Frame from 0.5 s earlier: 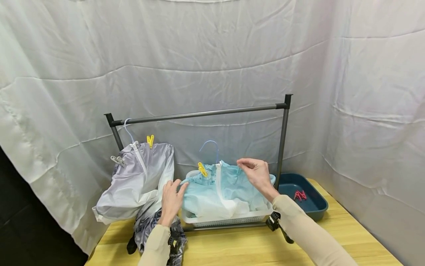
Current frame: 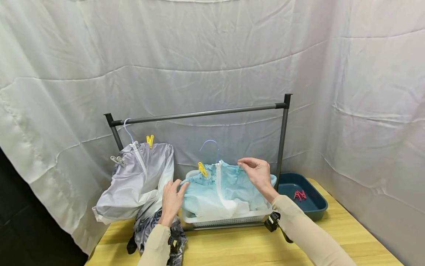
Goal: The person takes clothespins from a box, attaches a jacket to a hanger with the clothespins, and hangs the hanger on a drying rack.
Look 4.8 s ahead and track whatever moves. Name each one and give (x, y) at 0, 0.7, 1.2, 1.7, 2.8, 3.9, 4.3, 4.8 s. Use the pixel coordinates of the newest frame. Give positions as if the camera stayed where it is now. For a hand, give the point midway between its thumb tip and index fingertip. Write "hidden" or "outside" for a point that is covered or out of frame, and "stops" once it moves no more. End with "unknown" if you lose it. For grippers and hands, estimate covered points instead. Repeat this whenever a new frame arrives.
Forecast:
light blue and white jacket: (226, 191) (225, 191) (224, 190) (222, 189) (217, 186) (198, 181) (196, 182) (202, 177)
light blue hanger: (218, 157) (217, 158) (214, 157) (212, 155) (210, 149) (196, 150) (190, 150) (181, 148)
yellow clothespin: (203, 170) (203, 170) (200, 170) (197, 167) (194, 159) (188, 151) (184, 150) (178, 148)
teal clothespin: (239, 168) (239, 167) (238, 164) (236, 162) (235, 161) (217, 168) (213, 171) (202, 175)
left hand: (188, 186) (187, 185) (186, 186) (183, 183) (179, 171) (217, 171) (220, 172) (210, 174)
right hand: (241, 162) (240, 166) (244, 163) (251, 172) (248, 177) (231, 184) (225, 187) (214, 195)

